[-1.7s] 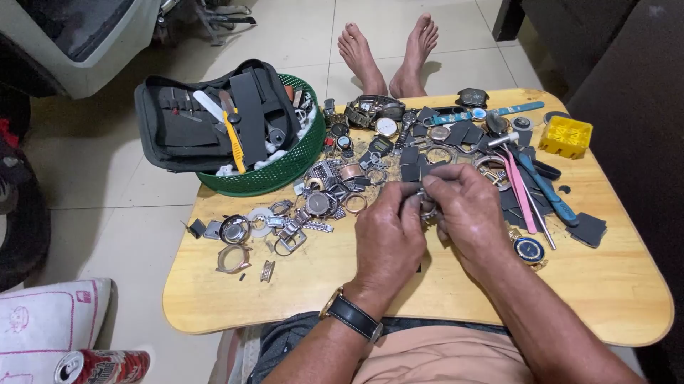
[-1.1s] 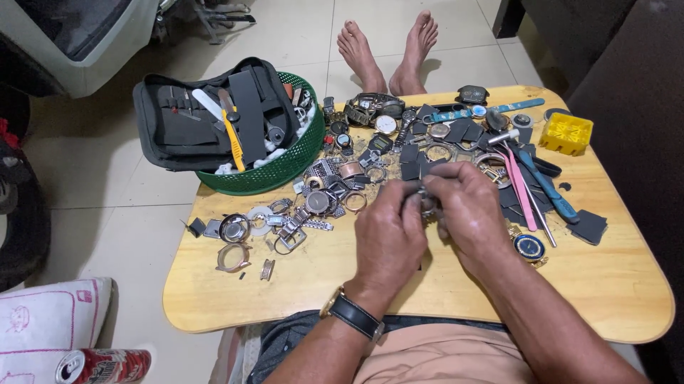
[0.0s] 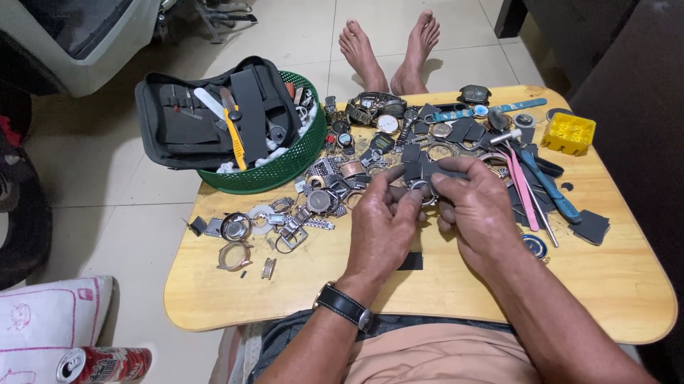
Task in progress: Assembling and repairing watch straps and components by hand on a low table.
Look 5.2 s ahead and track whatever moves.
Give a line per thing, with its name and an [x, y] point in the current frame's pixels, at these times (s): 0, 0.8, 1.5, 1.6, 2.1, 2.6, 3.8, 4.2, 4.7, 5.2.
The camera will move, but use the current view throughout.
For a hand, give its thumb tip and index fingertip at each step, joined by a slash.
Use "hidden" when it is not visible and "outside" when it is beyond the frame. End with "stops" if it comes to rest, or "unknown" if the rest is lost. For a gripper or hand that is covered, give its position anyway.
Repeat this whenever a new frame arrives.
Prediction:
left hand: [414, 194]/[407, 171] [417, 199]/[421, 190] [414, 196]/[417, 187] [407, 193]/[411, 186] [408, 193]/[414, 186] [411, 193]/[415, 187] [408, 192]/[412, 183] [410, 196]/[415, 186] [413, 195]/[417, 187] [404, 192]/[408, 184]
right hand: [437, 179]/[443, 162] [435, 177]/[433, 168] [435, 174]/[437, 164] [429, 177]/[432, 165] [431, 177]/[432, 168] [429, 175]/[424, 168] [431, 176]/[434, 166] [431, 175]/[433, 169] [435, 171]/[437, 166] [426, 178]/[426, 168]

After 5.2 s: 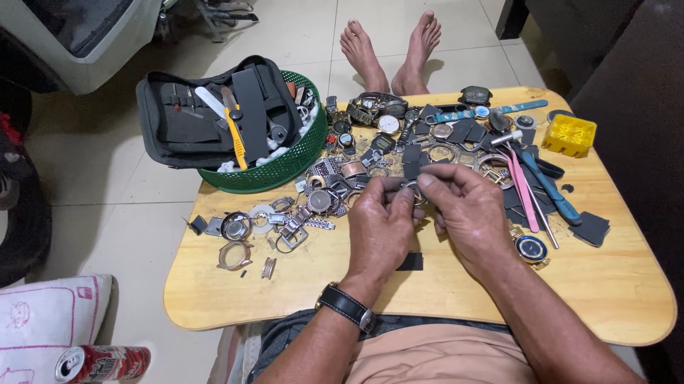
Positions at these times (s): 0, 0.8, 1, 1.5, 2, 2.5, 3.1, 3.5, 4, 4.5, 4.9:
right hand: [426, 179]/[426, 170] [421, 181]/[420, 169] [428, 176]/[429, 169] [418, 181]/[427, 171] [437, 174]/[439, 167] [427, 180]/[435, 169] [438, 173]/[441, 162] [427, 181]/[429, 166] [423, 188]/[427, 172] [429, 181]/[423, 168] [423, 181]/[427, 165]

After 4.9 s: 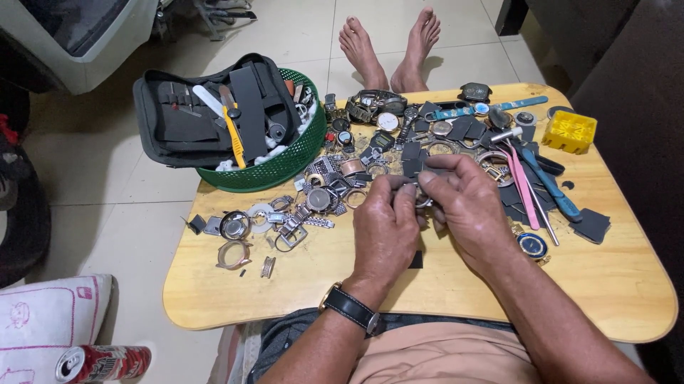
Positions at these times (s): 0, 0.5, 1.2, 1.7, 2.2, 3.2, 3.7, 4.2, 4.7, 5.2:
silver metal watch case: [420, 195] [423, 197] [419, 196] [421, 196] [421, 201] [417, 194] [421, 199] [421, 198] [428, 198] [401, 184]
left hand: [405, 186]/[413, 184] [409, 187]/[417, 188] [405, 186]/[413, 186] [406, 185]/[414, 187] [407, 189]/[419, 180] [406, 192]/[408, 173] [409, 194]/[419, 186] [410, 193]/[419, 185] [416, 195]/[423, 187] [391, 185]/[391, 174]
right hand: [423, 178]/[427, 161] [428, 173]/[433, 159] [426, 175]/[428, 166] [428, 175]/[430, 165] [422, 180]/[425, 170] [424, 176]/[430, 167] [428, 176]/[436, 163] [427, 172]/[436, 162] [435, 167]/[443, 159] [425, 179]/[430, 165]

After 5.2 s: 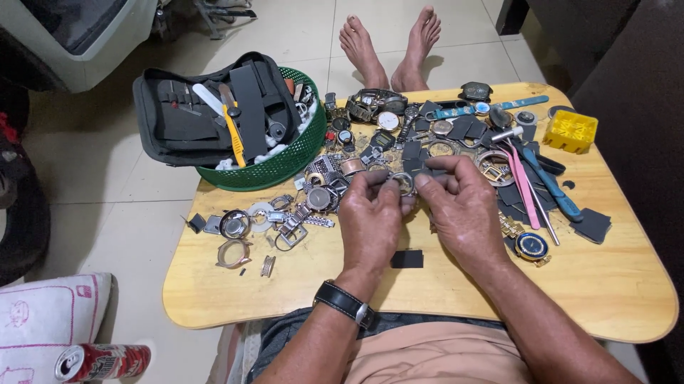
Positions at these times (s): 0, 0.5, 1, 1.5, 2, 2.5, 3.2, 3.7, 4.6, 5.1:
silver metal watch case: [401, 185] [419, 195] [422, 198] stops
left hand: [391, 186]/[391, 174] [407, 189]/[418, 184] [407, 188]/[414, 189] [405, 190]/[416, 188] [413, 193]/[419, 193] [407, 189]/[417, 190] [408, 189]/[416, 188] [416, 192]/[424, 193] stops

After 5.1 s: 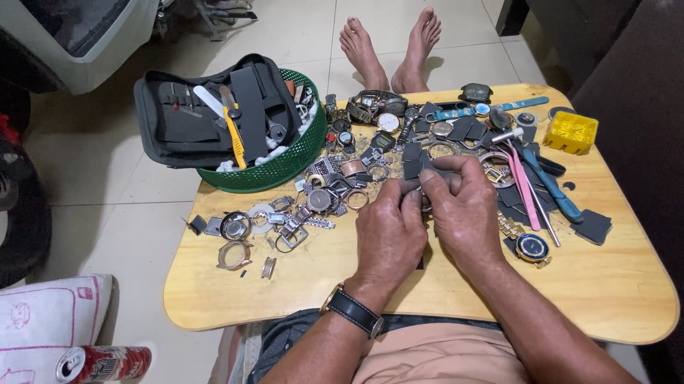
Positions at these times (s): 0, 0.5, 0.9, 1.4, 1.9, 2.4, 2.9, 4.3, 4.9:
left hand: [412, 194]/[420, 192] [405, 190]/[414, 187] [410, 192]/[419, 190] [406, 191]/[415, 188] [407, 188]/[410, 180] [402, 189]/[413, 189] [404, 191]/[415, 193] [409, 192]/[413, 185] [416, 194]/[421, 186]

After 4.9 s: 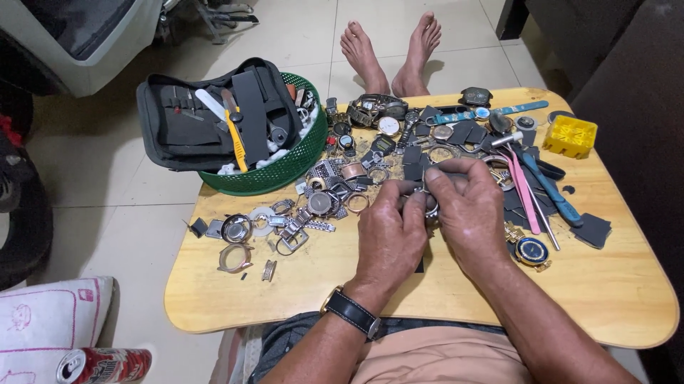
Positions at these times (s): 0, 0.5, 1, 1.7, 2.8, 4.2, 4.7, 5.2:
silver metal watch case: [427, 203] [419, 201] [425, 203] [422, 199] [420, 196] [420, 197] [417, 195] [410, 195]
left hand: [417, 197]/[421, 190] [406, 193]/[411, 186] [411, 195]/[418, 188] [413, 191]/[419, 185] [408, 188]/[411, 185] [409, 191]/[414, 187] [406, 190]/[410, 186] [399, 188]/[403, 184]
right hand: [432, 174]/[441, 163] [422, 185]/[428, 171] [434, 174]/[438, 163] [432, 173]/[437, 163] [431, 177]/[434, 170] stops

